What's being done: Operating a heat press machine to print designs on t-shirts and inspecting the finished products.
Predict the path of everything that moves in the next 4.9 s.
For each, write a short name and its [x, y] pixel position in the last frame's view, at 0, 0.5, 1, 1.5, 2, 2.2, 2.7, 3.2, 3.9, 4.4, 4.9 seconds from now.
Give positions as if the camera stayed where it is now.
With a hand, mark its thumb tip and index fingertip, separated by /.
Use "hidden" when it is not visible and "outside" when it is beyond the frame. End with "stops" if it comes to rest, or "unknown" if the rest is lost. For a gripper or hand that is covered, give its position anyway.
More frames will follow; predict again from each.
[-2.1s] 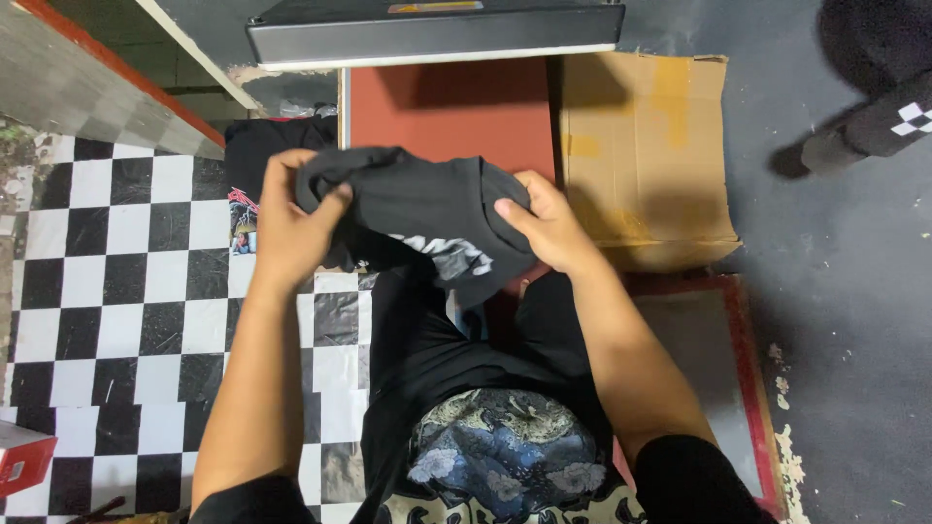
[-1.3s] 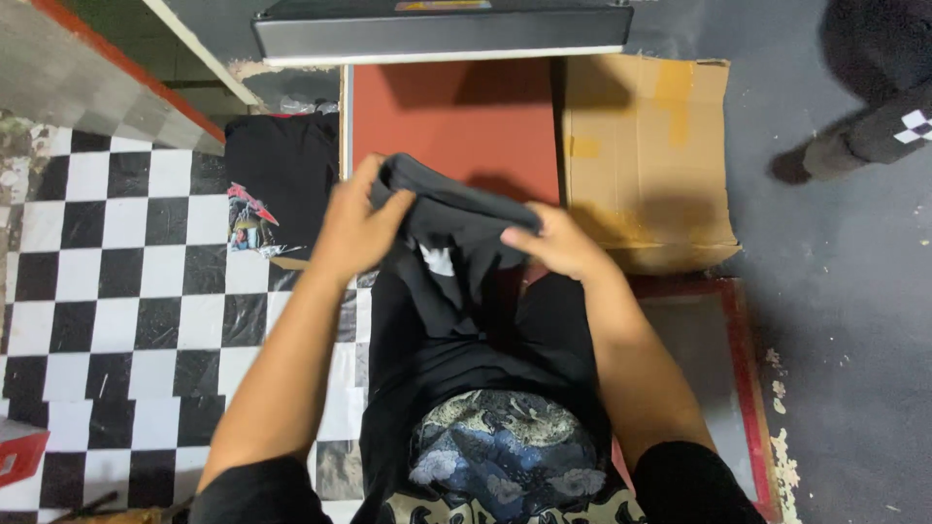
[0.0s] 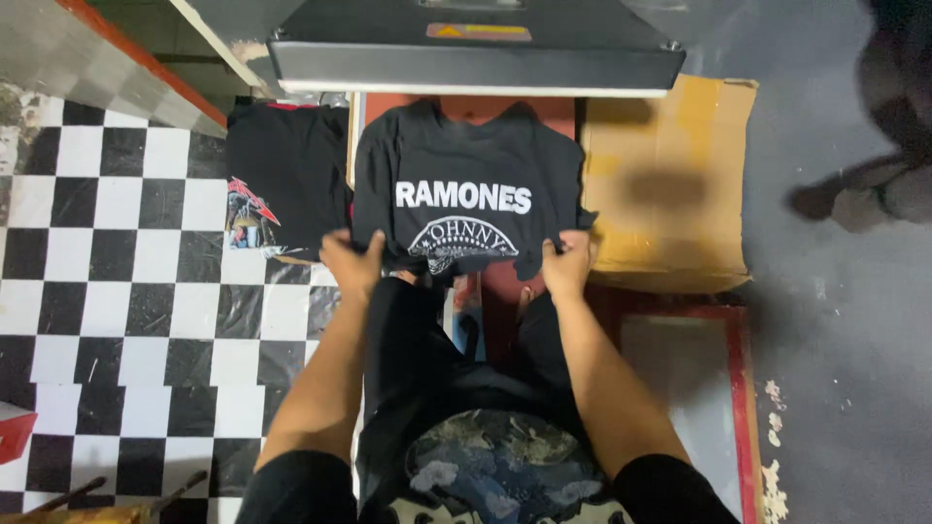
black Ramones t-shirt: [463, 207] [457, 205] [455, 222] [468, 197] [466, 168] [465, 168] [466, 171] [486, 158] stops
left hand: [381, 233]/[347, 232] [378, 248]/[373, 253] [366, 233]/[352, 239] [325, 150]/[312, 118] [389, 225]/[366, 221] [395, 226]/[356, 215] [407, 221]/[376, 230] [408, 138]/[397, 131] [420, 145]/[408, 141] [414, 145]/[401, 142] [410, 144]/[397, 141]
right hand: [548, 240]/[563, 236] [539, 247]/[565, 247] [580, 229]/[583, 234] [622, 176]/[647, 140] [557, 233]/[580, 222] [561, 232]/[577, 228] [568, 217]/[580, 208] [580, 196]/[584, 179] [574, 203]/[577, 186] stops

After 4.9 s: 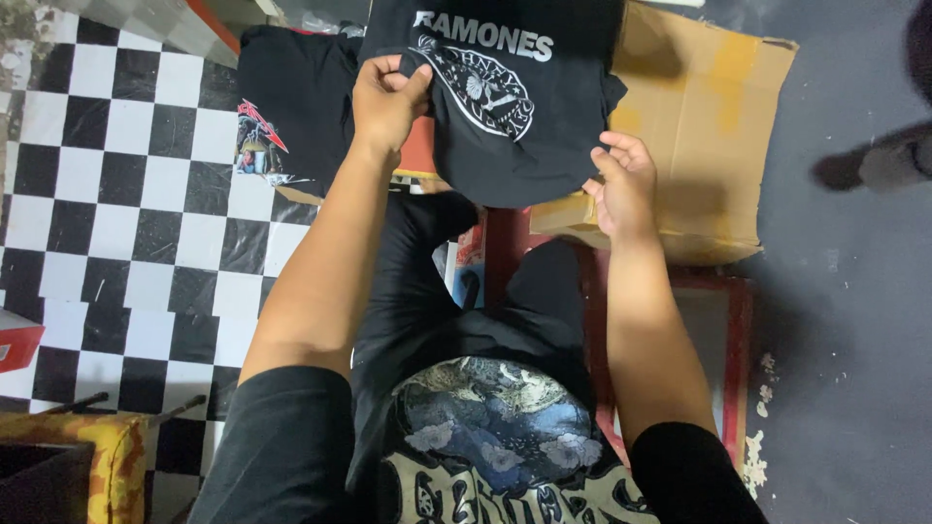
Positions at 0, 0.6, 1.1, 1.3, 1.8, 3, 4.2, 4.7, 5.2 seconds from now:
right hand: [597, 153]/[603, 137] [596, 152]/[602, 135] [594, 153]/[602, 135] [594, 152]/[600, 133] [595, 152]/[602, 134] [597, 145]/[603, 127] [592, 150]/[598, 132] [591, 149]/[597, 131] [636, 128]/[645, 111]

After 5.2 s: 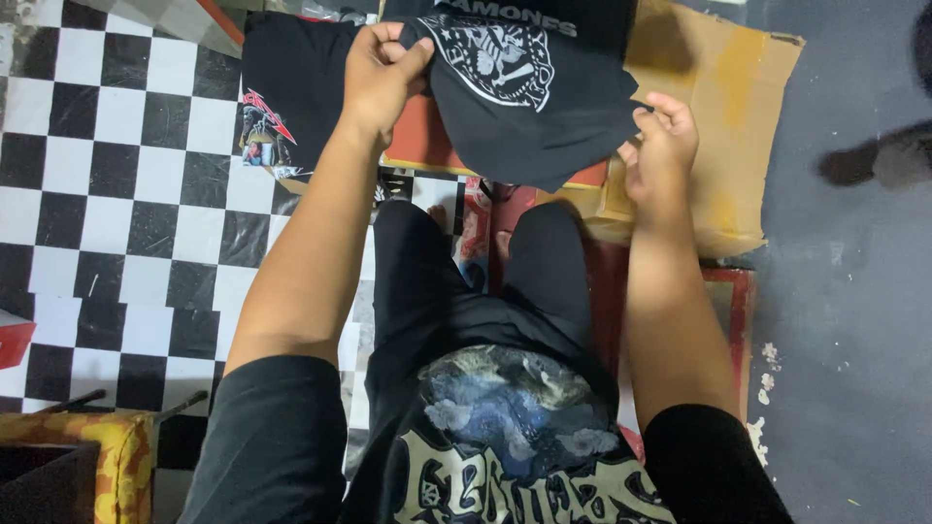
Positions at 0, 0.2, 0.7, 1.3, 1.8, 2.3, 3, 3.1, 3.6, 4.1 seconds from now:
black Ramones t-shirt: [524, 80] [520, 75] [525, 79] [530, 81] [529, 79] [532, 79] [529, 76] [528, 76] [521, 80] [497, 110]
left hand: [422, 46]/[411, 38] [431, 43]/[420, 37] [443, 41]/[430, 32] [446, 47]/[432, 39] [444, 45]/[429, 37] [441, 52]/[432, 41] [436, 45]/[425, 35] [433, 43]/[423, 35] [413, 48]/[400, 33] [392, 160]/[366, 158]
right hand: [643, 113]/[652, 95] [638, 114]/[645, 97] [635, 115]/[641, 99] [632, 115]/[640, 98] [631, 117]/[640, 100] [629, 116]/[637, 97] [631, 114]/[640, 96] [632, 113]/[639, 96] [643, 113]/[653, 91] [609, 150]/[617, 160]

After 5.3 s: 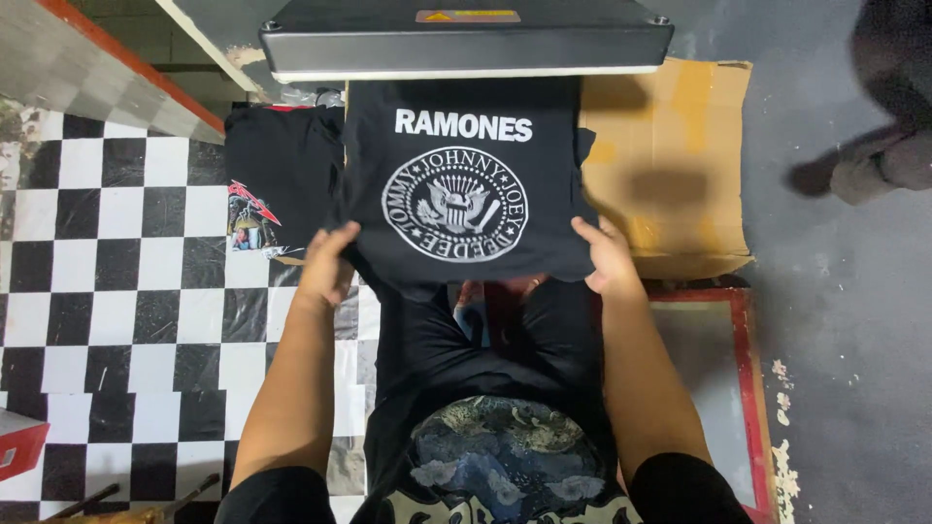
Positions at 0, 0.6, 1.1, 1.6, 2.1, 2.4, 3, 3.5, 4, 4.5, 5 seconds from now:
black Ramones t-shirt: [463, 189] [464, 208] [471, 174] [465, 174] [460, 200] [461, 201] [460, 218] [462, 223] [484, 222] [470, 179] [470, 181]
left hand: [347, 229]/[342, 234] [294, 243]/[293, 196] [316, 159]/[336, 138] [374, 202]/[371, 203] [364, 219]/[354, 218] [380, 224]/[368, 228] [389, 237]/[378, 228] [374, 233]/[365, 230] [370, 182]/[355, 170] [371, 227]/[358, 232] [357, 224]/[336, 219]
right hand: [581, 220]/[585, 219] [615, 226]/[632, 188] [581, 162]/[622, 147] [570, 222]/[577, 218] [562, 208]/[593, 211] [558, 219]/[568, 223] [540, 228]/[560, 211] [567, 229]/[582, 216] [607, 177]/[635, 157] [556, 230]/[582, 218] [581, 235]/[590, 231]

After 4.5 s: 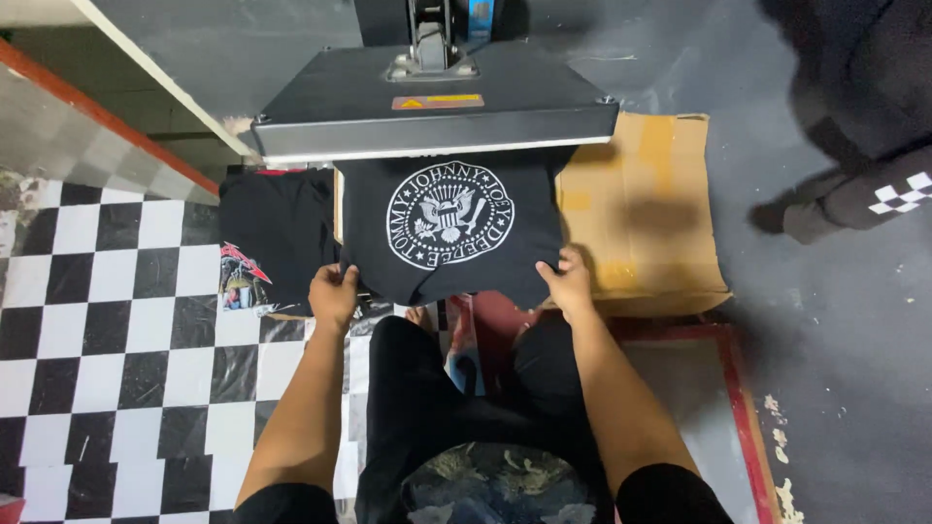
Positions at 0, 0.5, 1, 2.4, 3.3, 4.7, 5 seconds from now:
black Ramones t-shirt: [451, 218] [445, 222] [449, 231] [446, 225] [446, 217] [439, 235] [450, 226]
left hand: [357, 267]/[345, 273] [341, 264]/[322, 259] [346, 284]/[336, 287] [373, 291]/[349, 265] [370, 283]/[348, 258] [390, 301]/[382, 264] [413, 286]/[404, 255]
right hand: [536, 264]/[561, 252] [559, 267]/[567, 263] [550, 286]/[558, 280] [528, 284]/[552, 250] [530, 273]/[551, 252] [521, 287]/[522, 260] [518, 282]/[519, 253]

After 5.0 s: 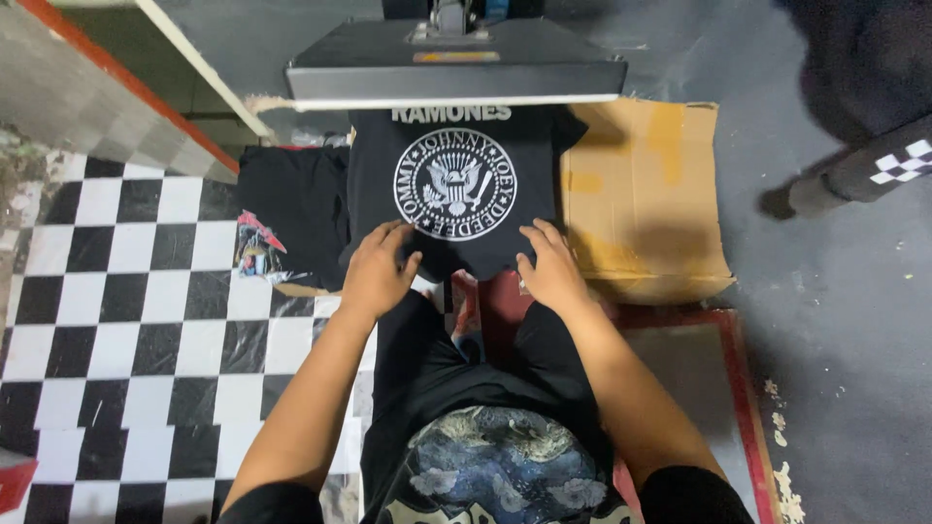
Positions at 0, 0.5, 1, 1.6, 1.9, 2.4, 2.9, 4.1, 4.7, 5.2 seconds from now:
heat press upper plate with lever handle: [456, 52] [456, 52] [456, 52] [474, 75] [473, 75] [461, 116] [461, 185] [465, 202] stops
left hand: [419, 257]/[411, 228] [445, 271]/[438, 237] [456, 98]/[455, 17] outside outside [464, 80]/[463, 23] [449, 290]/[444, 294] [448, 287]/[450, 296] [445, 277]/[443, 282] [447, 275]/[454, 278]
right hand: [521, 259]/[522, 231] [511, 260]/[503, 230] [496, 75]/[488, 28] outside outside [493, 54]/[488, 7] [480, 298]/[484, 289] [476, 297]/[479, 292] [472, 293]/[471, 281] [476, 297]/[470, 273]

